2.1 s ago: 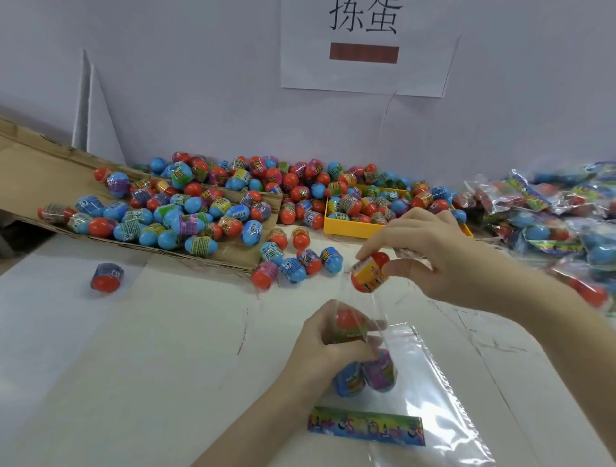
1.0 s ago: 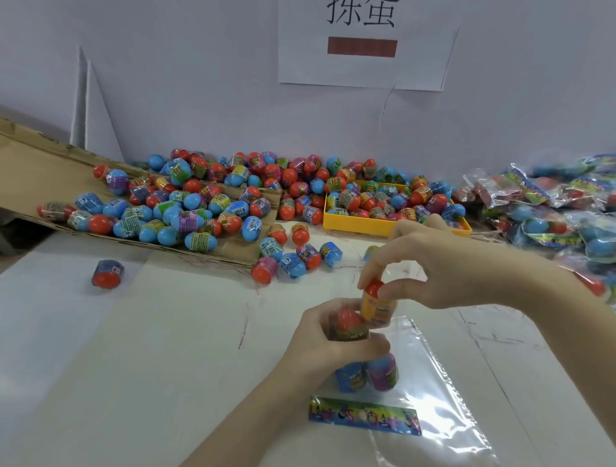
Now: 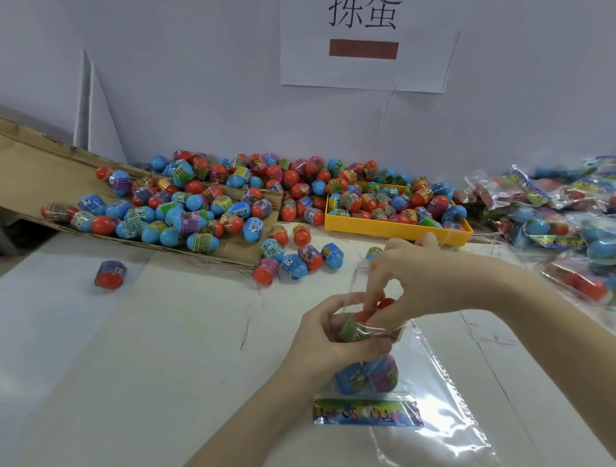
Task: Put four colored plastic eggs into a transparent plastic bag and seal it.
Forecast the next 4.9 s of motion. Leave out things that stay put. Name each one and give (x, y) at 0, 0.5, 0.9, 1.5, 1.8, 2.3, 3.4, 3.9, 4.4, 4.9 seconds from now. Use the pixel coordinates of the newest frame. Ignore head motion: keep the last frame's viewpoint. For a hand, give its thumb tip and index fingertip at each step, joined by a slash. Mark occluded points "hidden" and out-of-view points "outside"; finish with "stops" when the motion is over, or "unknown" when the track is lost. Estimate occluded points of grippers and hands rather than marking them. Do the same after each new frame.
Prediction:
clear plastic bag with eggs and colorful header: (368, 354) (368, 362) (365, 357) (361, 358) (361, 359) (363, 359) (356, 356) stops
red egg with orange wrapper: (388, 313) (390, 340) (382, 332) (373, 334) (371, 332) (375, 334) (365, 325) (367, 329) stops
left hand: (389, 346)/(377, 298) (396, 350)/(380, 300) (343, 281)/(358, 278) (335, 282)/(352, 277) (344, 289)/(357, 280) (342, 291)/(358, 285) (316, 281)/(336, 277) (317, 279)/(337, 277) (321, 279)/(339, 277) (322, 281)/(341, 277)
right hand: (351, 323)/(353, 312) (346, 277)/(339, 262) (344, 272)/(340, 270) (337, 279)/(341, 279) (340, 278)/(348, 284) (350, 254)/(361, 268) (548, 200)/(491, 245) (483, 226)/(488, 189) (480, 194)/(472, 185) (440, 251)/(468, 200)

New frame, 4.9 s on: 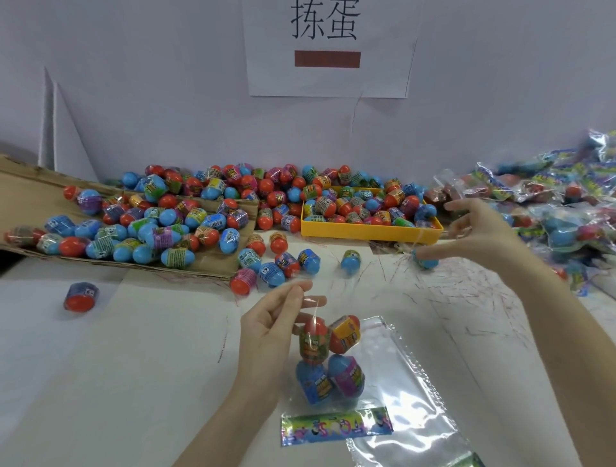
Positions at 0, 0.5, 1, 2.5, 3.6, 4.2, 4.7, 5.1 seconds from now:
red egg with orange wrapper: (344, 334) (343, 337) (343, 335) (350, 331) (344, 339) (339, 330) (349, 334) (346, 320)
left hand: (296, 287)/(313, 282) (296, 288)/(315, 284) (296, 287)/(313, 283) (297, 317)/(303, 305) (276, 331)/(296, 328) (295, 342)/(297, 318) (319, 331)/(314, 291) (321, 328)/(326, 334)

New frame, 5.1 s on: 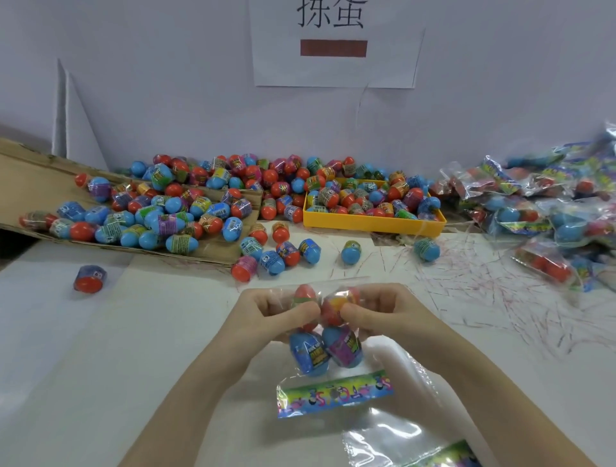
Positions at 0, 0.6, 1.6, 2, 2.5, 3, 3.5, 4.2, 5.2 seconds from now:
clear plastic bag with eggs and colorful header: (329, 347) (522, 227) stops
clear plastic bag with colorful header: (395, 404) (381, 388) (332, 342) (372, 360) (413, 276) (347, 312) (298, 318) (303, 328) (296, 326)
clear empty plastic bag with colorful header: hidden hidden (344, 332) (379, 369) (382, 378) (376, 368) stops
blue egg with blue and yellow wrapper: (310, 251) (310, 251) (310, 251) (310, 251) (310, 251) (310, 251) (310, 251) (310, 251) (336, 240)
left hand: (315, 312)/(320, 319) (357, 363)/(343, 332) (341, 323)/(330, 315) (348, 314)/(359, 345) (370, 363)/(344, 285) (334, 296)/(336, 289) (346, 310)/(349, 316) (317, 291)/(321, 298) (334, 308)/(316, 284)
right hand: (332, 315)/(321, 304) (359, 366)/(345, 323) (359, 300)/(344, 280) (382, 300)/(375, 301) (436, 253)/(431, 245) (361, 307)/(359, 288) (310, 306)/(291, 240) (309, 211)/(315, 209) (337, 261)/(316, 213)

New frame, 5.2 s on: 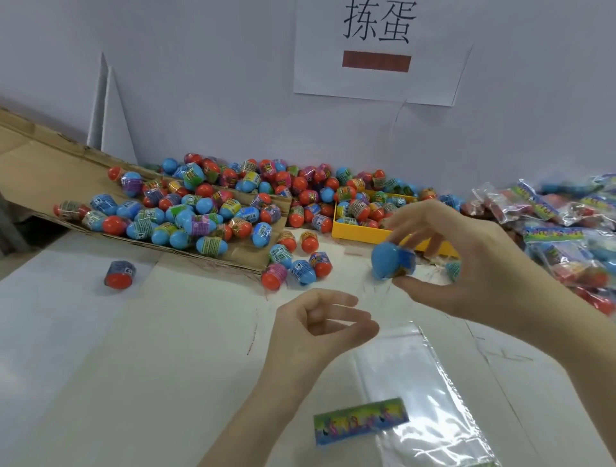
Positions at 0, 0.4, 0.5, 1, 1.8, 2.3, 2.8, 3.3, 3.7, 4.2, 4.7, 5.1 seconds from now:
clear plastic bag with colorful header: (356, 351) (371, 350) (371, 345) (363, 341) (391, 358) (403, 374) (385, 375) (387, 372) (373, 355) (367, 347) stops
blue egg with blue and yellow wrapper: (393, 261) (382, 276) (384, 265) (370, 268) (360, 301) (360, 303) (365, 317) (353, 339) (349, 349) (346, 346) stops
red egg with blue wrapper: (320, 265) (320, 265) (320, 265) (320, 265) (320, 265) (320, 265) (320, 265) (320, 265) (320, 265) (353, 229) (376, 274) (383, 305)
left hand: (385, 332)/(363, 303) (377, 325)/(372, 303) (377, 326)/(373, 317) (388, 335)/(377, 312) (388, 336)/(371, 289) (372, 322)/(372, 280) (385, 319)/(388, 319) (401, 340)/(392, 306) (385, 346)/(359, 299) (383, 350)/(371, 308) (387, 352)/(375, 312) (389, 343)/(385, 317)
right hand: (386, 281)/(373, 231) (375, 291)/(346, 258) (374, 284)/(361, 236) (386, 282)/(357, 247) (372, 320)/(348, 291) (364, 342)/(342, 296) (364, 346)/(350, 310) (367, 344)/(357, 332) (320, 229)/(321, 228) (338, 230)/(347, 217) (388, 287)/(367, 254) (398, 312)/(366, 292)

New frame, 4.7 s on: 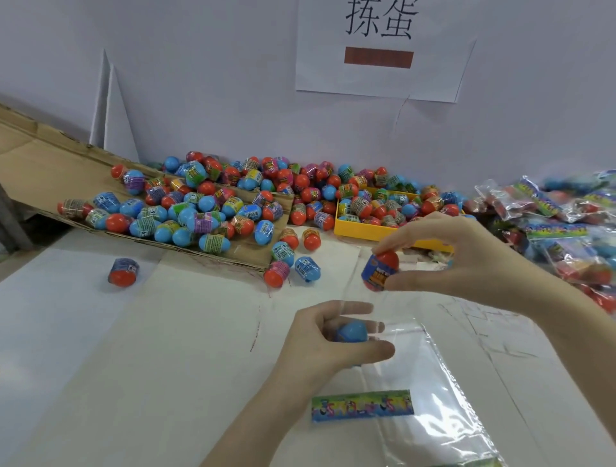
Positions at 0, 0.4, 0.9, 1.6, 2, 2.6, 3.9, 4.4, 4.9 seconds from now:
clear plastic bag with colorful header: (368, 342) (368, 346) (378, 364) (372, 359) (366, 362) (368, 347) (363, 348) (363, 361) (365, 352)
blue egg with blue and yellow wrapper: (351, 340) (352, 339) (353, 351) (350, 350) (351, 359) (350, 350) (344, 360) (346, 374) (346, 376)
red egg with blue wrapper: (379, 270) (386, 302) (388, 325) (385, 352) (381, 359) (383, 347) (373, 351) (374, 362) (380, 362)
blue egg with blue and white wrapper: (307, 269) (307, 269) (307, 269) (307, 269) (307, 269) (389, 234) (350, 312) (353, 326) (346, 325)
red egg with pink wrapper: (277, 274) (277, 274) (277, 274) (277, 274) (277, 274) (277, 274) (277, 274) (297, 233) (324, 178)
left hand: (390, 348)/(377, 308) (392, 339)/(388, 313) (393, 341)/(395, 323) (391, 353)/(381, 311) (391, 357)/(373, 315) (390, 351)/(371, 306) (380, 328)/(364, 312) (382, 342)/(369, 324) (377, 339)/(365, 316)
right hand: (390, 283)/(370, 251) (402, 307)/(369, 288) (396, 358)/(360, 324) (369, 312)/(354, 288) (295, 261)/(307, 249) (393, 255)/(363, 206) (331, 235)/(314, 241) unknown

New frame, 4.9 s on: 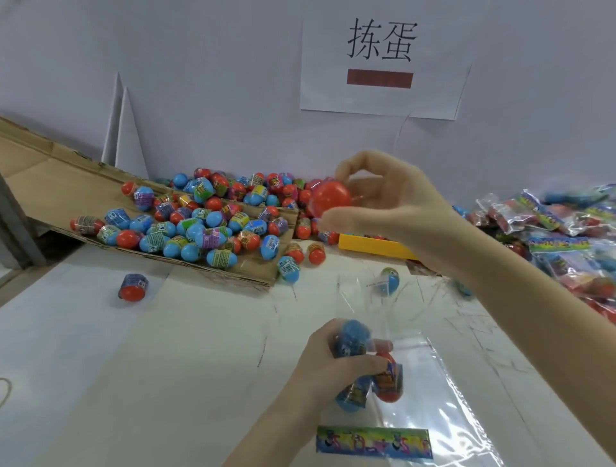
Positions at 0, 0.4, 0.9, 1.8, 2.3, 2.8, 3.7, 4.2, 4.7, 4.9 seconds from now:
clear plastic bag with colorful header: (372, 368) (380, 366) (380, 370) (380, 371) (382, 399) (382, 395) (377, 396) (375, 394) (378, 375) (378, 374)
blue egg with blue and yellow wrapper: (353, 392) (362, 394) (362, 396) (358, 394) (364, 423) (362, 416) (361, 422) (357, 418) (362, 397) (361, 397)
red egg with blue wrapper: (388, 378) (398, 380) (399, 387) (394, 396) (397, 423) (396, 416) (393, 418) (390, 416) (392, 387) (392, 388)
blue egg with blue and white wrapper: (352, 340) (365, 344) (368, 349) (363, 348) (371, 371) (372, 372) (367, 374) (364, 372) (365, 358) (365, 357)
red egg with pink wrapper: (330, 198) (395, 263) (397, 301) (398, 350) (401, 371) (400, 368) (391, 367) (391, 366) (390, 344) (390, 344)
left hand: (384, 354)/(371, 331) (398, 365)/(387, 324) (403, 359)/(394, 328) (399, 359)/(395, 325) (423, 362)/(397, 323) (354, 304)/(380, 315) (363, 314)/(382, 314) (350, 311)/(375, 317) (330, 303)/(357, 304) (329, 302)/(355, 302)
right hand: (311, 225)/(321, 189) (377, 284)/(366, 239) (390, 318)/(366, 287) (394, 334)/(380, 331) (360, 318)/(358, 297) (358, 311)/(356, 299) (355, 297)/(363, 307) (371, 280)/(375, 294) (502, 248)/(498, 251) (505, 252)/(501, 251)

